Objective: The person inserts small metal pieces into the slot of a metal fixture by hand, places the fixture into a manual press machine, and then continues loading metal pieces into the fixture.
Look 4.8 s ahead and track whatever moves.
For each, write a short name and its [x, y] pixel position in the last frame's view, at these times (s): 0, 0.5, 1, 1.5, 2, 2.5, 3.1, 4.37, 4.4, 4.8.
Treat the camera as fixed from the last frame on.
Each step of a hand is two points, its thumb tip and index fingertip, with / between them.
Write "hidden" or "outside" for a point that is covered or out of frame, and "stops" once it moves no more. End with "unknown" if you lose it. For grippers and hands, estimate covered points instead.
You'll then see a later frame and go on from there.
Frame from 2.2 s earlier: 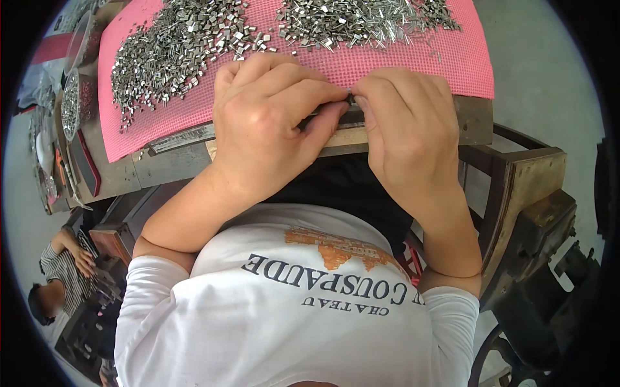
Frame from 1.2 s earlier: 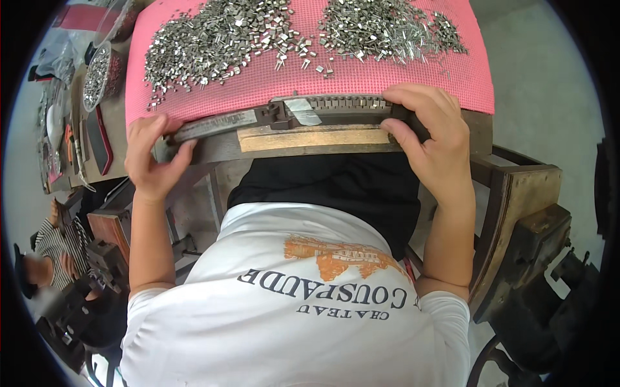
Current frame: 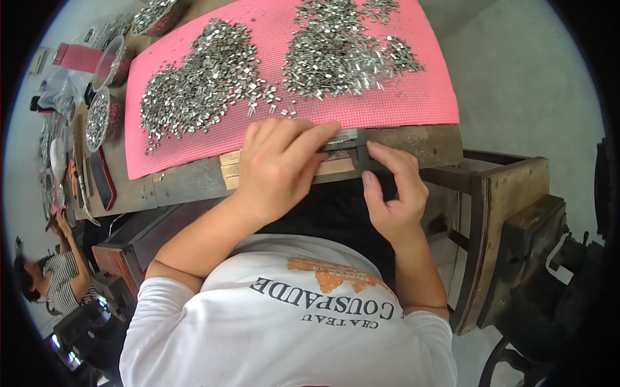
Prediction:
hinged metal fixture bar: [334, 139] [297, 141] stops
left hand: [315, 156]/[332, 128] [257, 105]/[259, 91] [280, 117]/[286, 106] [255, 120]/[262, 114] [269, 126]/[266, 121] [270, 127]/[269, 124] [272, 149]/[273, 144] [245, 124]/[242, 118] [245, 126]/[243, 120] [240, 127]/[239, 121]
right hand: [367, 173]/[370, 154] [427, 69]/[428, 63] [413, 85]/[410, 79] [354, 138]/[352, 134] [347, 138]/[347, 132] [347, 142]/[341, 131] unknown

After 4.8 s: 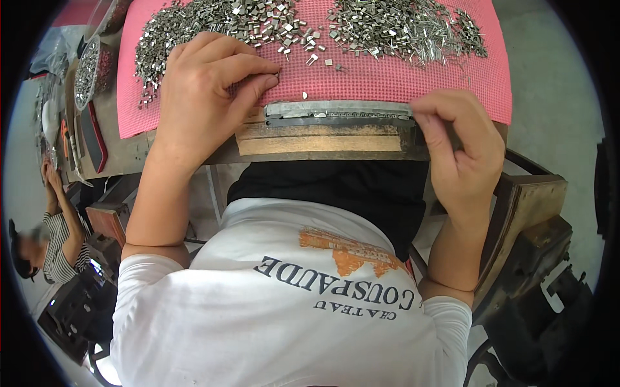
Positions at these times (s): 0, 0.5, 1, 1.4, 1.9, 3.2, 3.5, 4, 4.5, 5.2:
left hand: [266, 79]/[266, 71] [305, 107]/[307, 100] [318, 113]/[320, 112] [313, 126]/[323, 102] [300, 62]/[300, 57] [317, 109]/[324, 102] [316, 116]/[327, 111] [318, 116]/[327, 96] [222, 77]/[217, 55] [252, 59]/[241, 49]
right hand: [427, 109]/[423, 99] [407, 120]/[405, 112] [405, 122]/[402, 112] [425, 106]/[422, 88] [417, 56]/[421, 52] [432, 64]/[429, 55] [436, 85]/[434, 71] [406, 120]/[404, 115] [399, 117]/[397, 112] [392, 110]/[384, 92]

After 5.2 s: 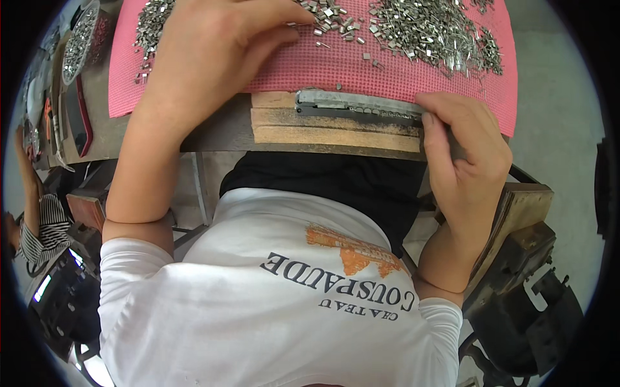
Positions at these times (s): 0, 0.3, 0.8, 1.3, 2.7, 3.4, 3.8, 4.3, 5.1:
left hand: [310, 39]/[305, 25] [238, 31]/[252, 8] [189, 58]/[190, 43] [221, 57]/[226, 52] [228, 74]/[226, 67] [369, 107]/[375, 102] [363, 104]/[375, 105] [313, 67]/[325, 43] [205, 64]/[207, 56]
right hand: [428, 116]/[427, 99] [399, 66]/[401, 59] [409, 80]/[410, 67] [424, 128]/[430, 121] [400, 122]/[407, 116] [431, 106]/[437, 82] [435, 105]/[440, 82] [438, 113]/[444, 89] [473, 95]/[472, 78]

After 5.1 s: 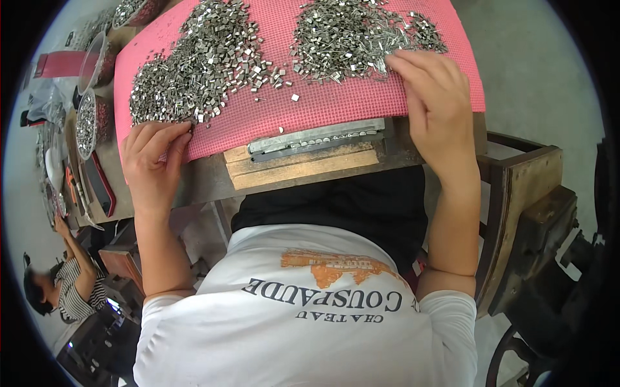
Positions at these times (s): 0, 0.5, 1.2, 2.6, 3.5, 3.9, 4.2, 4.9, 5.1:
left hand: [184, 135]/[182, 129] [195, 120]/[191, 115] [243, 119]/[242, 110] [313, 136]/[318, 127] [310, 142]/[323, 132] [321, 142]/[328, 132] [296, 133]/[302, 104] [200, 116]/[198, 106] [223, 118]/[219, 109]
right hand: [405, 83]/[395, 67] [427, 96]/[418, 80] [402, 76]/[399, 72] [361, 133]/[361, 123] [361, 135]/[352, 120] [367, 135]/[355, 120] [375, 135]/[365, 117] [404, 84]/[402, 74] [396, 80]/[395, 71]

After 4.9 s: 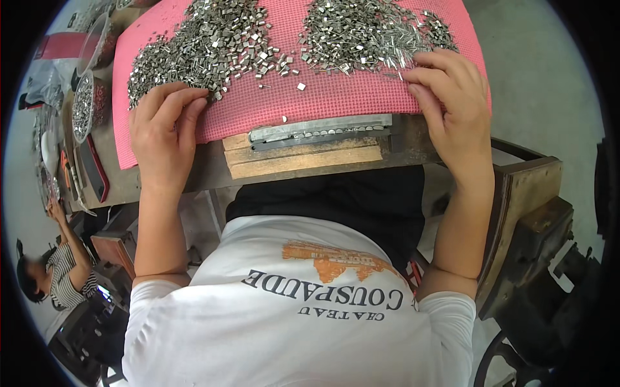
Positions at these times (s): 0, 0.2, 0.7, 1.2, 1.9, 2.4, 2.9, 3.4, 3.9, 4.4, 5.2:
left hand: [199, 102]/[198, 92] [224, 105]/[220, 96] [255, 111]/[254, 104] [319, 129]/[322, 125] [335, 131]/[336, 128] [314, 145]/[331, 117] [183, 108]/[181, 99] [191, 113]/[188, 104] [182, 118]/[181, 107] [198, 105]/[194, 101] [175, 119]/[176, 106]
right hand: [416, 83]/[415, 73] [408, 79]/[408, 69] [421, 82]/[422, 78] [374, 123]/[376, 119] [366, 128]/[372, 118] [388, 120]/[393, 111] [407, 81]/[421, 92] [409, 82]/[419, 87] [386, 111]/[389, 107] [389, 124]/[390, 119] [411, 95]/[410, 91]

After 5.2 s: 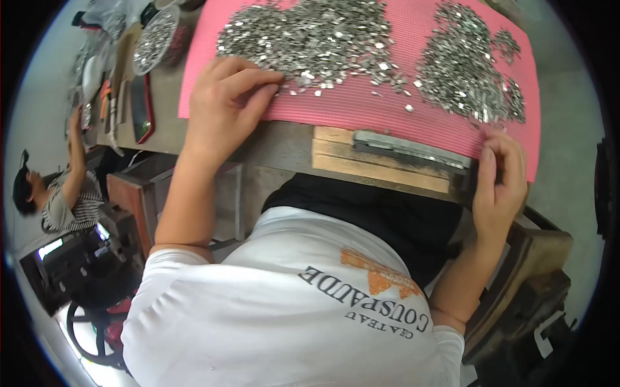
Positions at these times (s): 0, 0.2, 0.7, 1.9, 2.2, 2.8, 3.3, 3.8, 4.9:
left hand: [267, 87]/[275, 75] [273, 89]/[285, 75] [277, 90]/[283, 82] [325, 133]/[322, 81] [322, 132]/[319, 77] [321, 131]/[325, 77] [319, 135]/[323, 81] [337, 153]/[357, 107] [328, 149]/[325, 85]
right hand: [486, 150]/[486, 146] [486, 132]/[488, 130] [454, 117]/[448, 109] [448, 158]/[450, 152] [442, 161]/[444, 153] [436, 164]/[439, 152] [481, 148]/[486, 137] [466, 130]/[474, 138] [445, 167]/[449, 159]

